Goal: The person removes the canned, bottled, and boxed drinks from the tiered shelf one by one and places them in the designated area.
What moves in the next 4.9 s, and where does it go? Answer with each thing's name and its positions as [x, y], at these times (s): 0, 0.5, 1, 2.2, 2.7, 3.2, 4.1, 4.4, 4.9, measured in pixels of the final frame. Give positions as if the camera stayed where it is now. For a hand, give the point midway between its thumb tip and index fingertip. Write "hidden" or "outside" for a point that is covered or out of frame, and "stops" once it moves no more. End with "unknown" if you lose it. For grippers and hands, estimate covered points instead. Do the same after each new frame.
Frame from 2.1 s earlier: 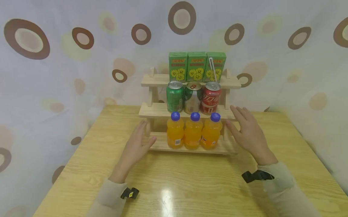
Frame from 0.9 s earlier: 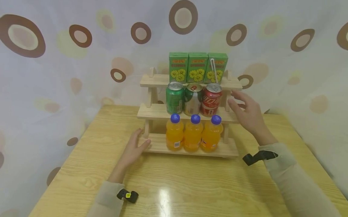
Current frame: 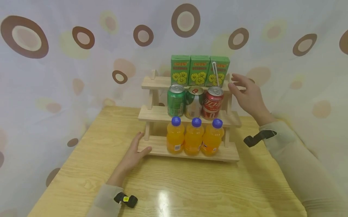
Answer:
green chrysanthemum tea carton: [217, 72] [217, 72] [218, 72] [224, 72] [240, 73] [257, 75] [263, 92] [257, 98] [248, 106]
right hand: [231, 80] [230, 73] [228, 67] [231, 64] [247, 66] [265, 68] [271, 85] [265, 91] [256, 100]

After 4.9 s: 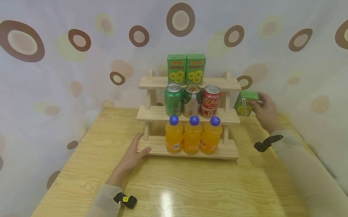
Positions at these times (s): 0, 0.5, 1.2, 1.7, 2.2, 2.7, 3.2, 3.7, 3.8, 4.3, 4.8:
green chrysanthemum tea carton: [246, 103] [242, 109] [242, 113] [239, 115] stops
right hand: [254, 97] [248, 104] [246, 110] [253, 108] [258, 106] [255, 99] [243, 89] [231, 80] [228, 79] [217, 72] [212, 65]

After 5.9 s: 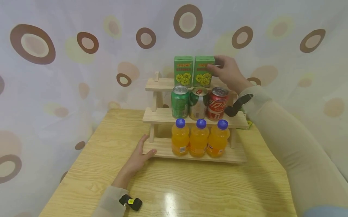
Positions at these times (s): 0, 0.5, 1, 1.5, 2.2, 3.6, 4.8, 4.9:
green chrysanthemum tea carton: [203, 72] [214, 73] [228, 74] [240, 76] [254, 79] [278, 101] [272, 117] [271, 118]
right hand: [209, 65] [221, 65] [234, 67] [246, 69] [261, 72] [287, 94] [279, 111] [278, 112]

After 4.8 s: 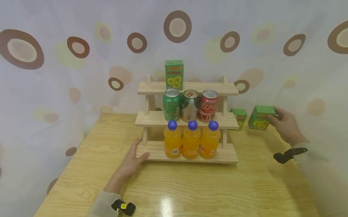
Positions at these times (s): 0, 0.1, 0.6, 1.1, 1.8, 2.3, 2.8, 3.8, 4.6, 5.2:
green chrysanthemum tea carton: [261, 118] [260, 118] [255, 118] [249, 118] [246, 119] [246, 119] [237, 124] stops
right hand: [267, 111] [266, 112] [262, 114] [259, 114] [254, 114] [254, 113] [263, 114] [258, 111] [239, 101] [221, 87]

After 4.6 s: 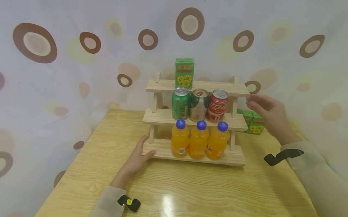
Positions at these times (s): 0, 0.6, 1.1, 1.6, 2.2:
right hand: [249, 103] [231, 87] [220, 79] [208, 70] [194, 63]

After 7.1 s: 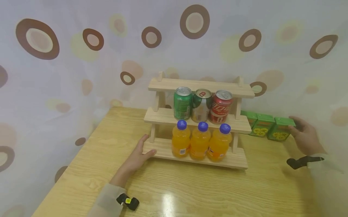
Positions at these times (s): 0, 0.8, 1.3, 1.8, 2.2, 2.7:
right hand: [288, 120] [291, 121] [299, 121] [285, 124] [266, 121] [248, 111]

